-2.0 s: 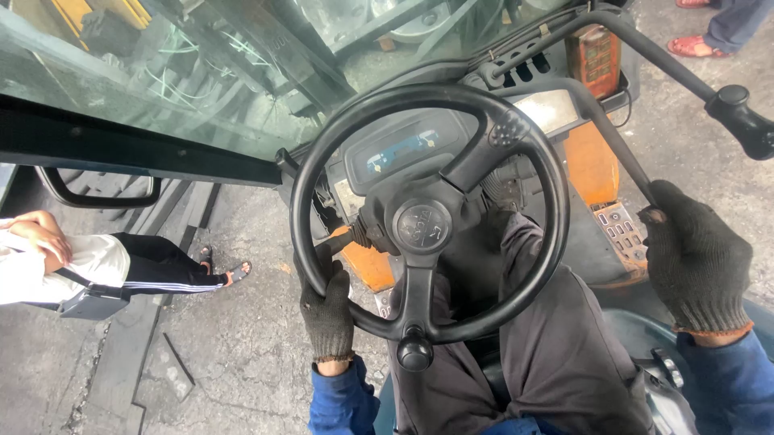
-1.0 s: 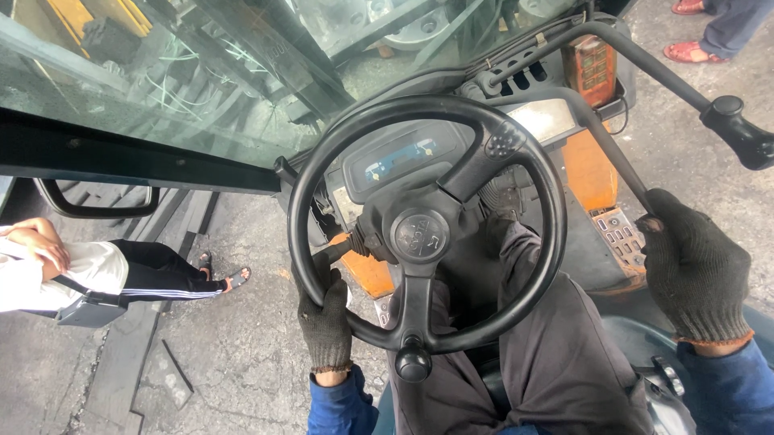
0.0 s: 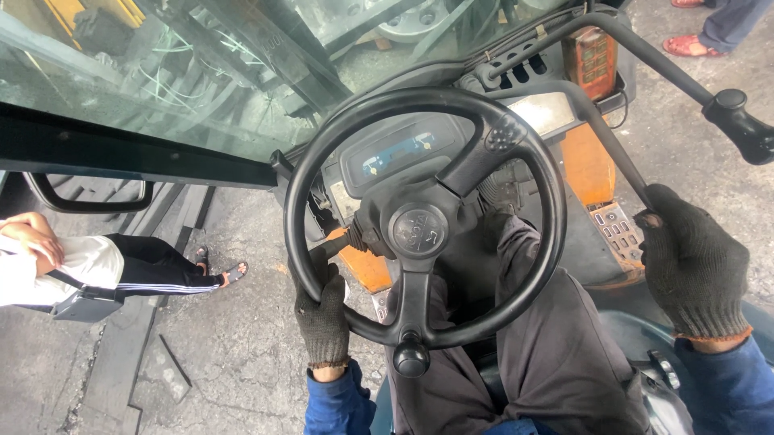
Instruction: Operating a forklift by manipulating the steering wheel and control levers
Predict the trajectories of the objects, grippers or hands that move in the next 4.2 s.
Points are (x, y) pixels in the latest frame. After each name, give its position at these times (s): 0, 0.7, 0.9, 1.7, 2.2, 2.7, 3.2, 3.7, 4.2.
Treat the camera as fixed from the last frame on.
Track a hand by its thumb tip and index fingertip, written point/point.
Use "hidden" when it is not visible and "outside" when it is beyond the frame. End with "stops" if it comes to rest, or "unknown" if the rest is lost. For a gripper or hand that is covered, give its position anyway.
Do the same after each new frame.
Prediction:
left hand: (338, 279)/(317, 252) (338, 280)/(317, 252) (337, 279)/(318, 252) (336, 277)/(321, 253) (336, 272)/(323, 247) (335, 271)/(329, 248) (421, 346)/(400, 316) (476, 330)/(472, 317) (584, 284)/(581, 272)
right hand: (655, 220)/(652, 191) (656, 221)/(654, 191) (658, 221)/(656, 192) (656, 220)/(656, 189) (660, 210)/(659, 187) (658, 202)/(652, 186) (649, 209)/(648, 185) (645, 213)/(642, 183) (648, 217)/(647, 186)

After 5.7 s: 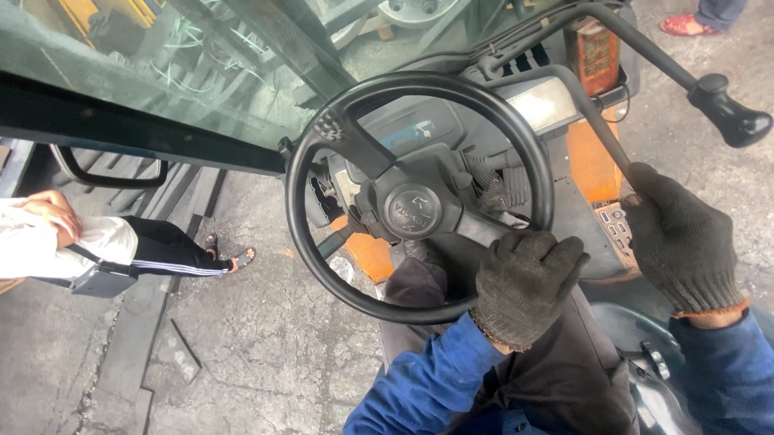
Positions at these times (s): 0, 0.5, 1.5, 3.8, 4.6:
black steering wheel: (416, 204) (417, 206) (417, 210) hidden (444, 217)
short bent hydraulic control lever: (594, 117) (597, 115) (598, 64) (615, 19) (642, 44)
left hand: (586, 256)/(573, 250) (582, 265)/(570, 258) (586, 259)/(572, 272) unknown
right hand: (639, 204)/(637, 172) (642, 196)/(641, 169) (655, 124)/(650, 114) (679, 45)/(660, 60) (688, 54)/(673, 83)

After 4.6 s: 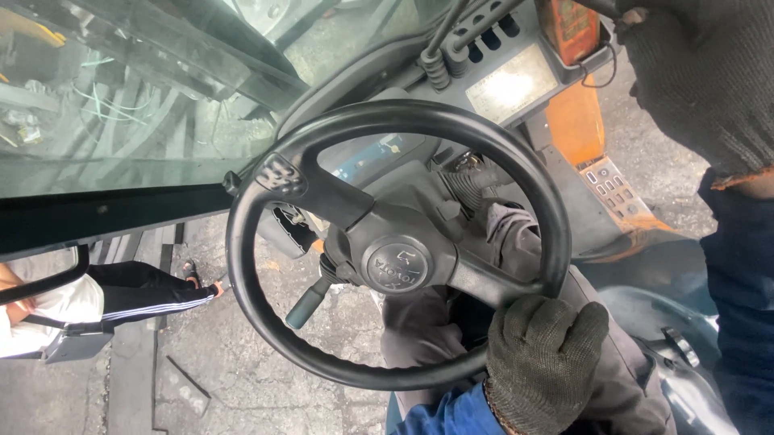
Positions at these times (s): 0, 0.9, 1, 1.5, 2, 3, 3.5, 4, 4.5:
black steering wheel: (398, 255) (402, 266) (403, 270) (390, 252) (404, 261) (396, 263) (398, 245) (426, 225) (446, 228)
short bent hydraulic control lever: (585, 1) (544, 0) (543, 5) (602, 15) (550, 8) (567, 6) outside outside outside
left hand: (588, 321)/(595, 315) (574, 322)/(586, 335) (571, 321)/(584, 339) (571, 319)/(583, 313) (571, 322)/(580, 334) (617, 332)/(607, 324) (630, 319)/(605, 307) (638, 340)/(606, 324) (646, 343)/(621, 329)
right hand: (643, 4)/(631, 43) (625, 21)/(609, 43) (627, 28)/(606, 51) (639, 42)/(623, 54) (636, 46)/(617, 58) (641, 52)/(631, 29) (641, 53)/(619, 43) (697, 19)/(693, 1) (705, 38)/(704, 5)

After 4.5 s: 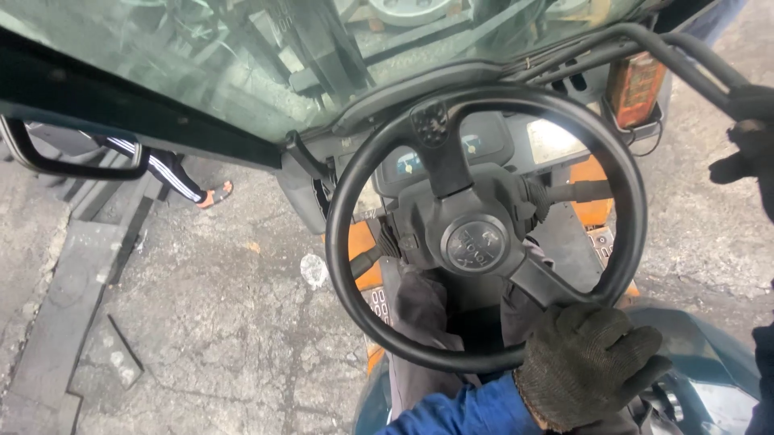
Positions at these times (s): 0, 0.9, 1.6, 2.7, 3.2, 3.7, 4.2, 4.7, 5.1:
short bent hydraulic control lever: (682, 68) (681, 101) (687, 163) (682, 156) (672, 40) (673, 47) (680, 80) (669, 107) (673, 108)
small direction selector stalk: (364, 261) (364, 261) (364, 261) (365, 234) stops
left hand: (669, 357)/(647, 343) (669, 377)/(656, 339) (632, 368)/(649, 349) (353, 238)/(353, 225) (339, 233)/(342, 215) (347, 236)/(339, 214) (342, 238)/(337, 214) (346, 239)/(337, 219) (350, 241)/(344, 225)
right hand: (732, 140)/(735, 116) (730, 173)/(721, 155) (719, 257)/(723, 216) (710, 249)/(713, 209) (736, 69)/(717, 63) (732, 79)/(707, 82) (722, 132)/(713, 137) (710, 188)/(702, 164) (713, 193)/(706, 171)

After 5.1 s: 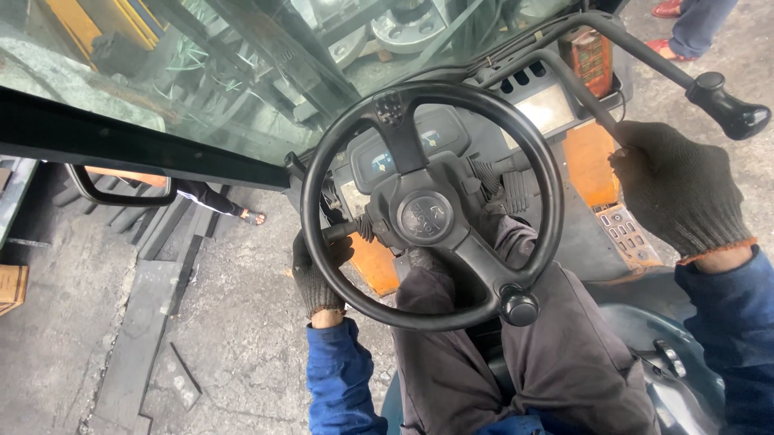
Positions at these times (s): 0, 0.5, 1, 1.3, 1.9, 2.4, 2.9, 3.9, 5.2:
short bent hydraulic control lever: (578, 88) (583, 80) (585, 82) (587, 87) (600, 131) stops
left hand: (322, 236)/(319, 224) (304, 247)/(313, 238) (342, 252)/(327, 233) (342, 255)/(324, 234) stops
right hand: (625, 157)/(620, 138) (627, 142)/(627, 123) (632, 144)/(630, 127) (633, 149)/(627, 137) (642, 210)/(644, 176) stops

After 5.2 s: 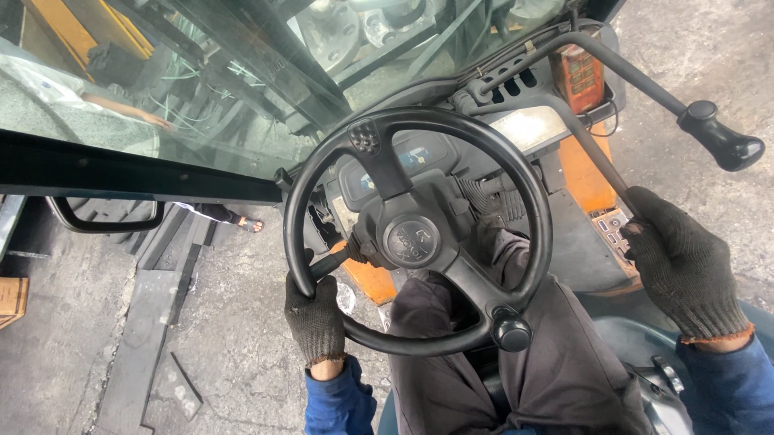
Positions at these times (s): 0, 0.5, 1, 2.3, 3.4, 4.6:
black steering wheel: (415, 236) (416, 235) (418, 218) (416, 232) (413, 236) (410, 236)
right hand: (636, 230)/(635, 195) (635, 230)/(635, 194) (642, 211)/(645, 181) (635, 227)/(634, 192) stops

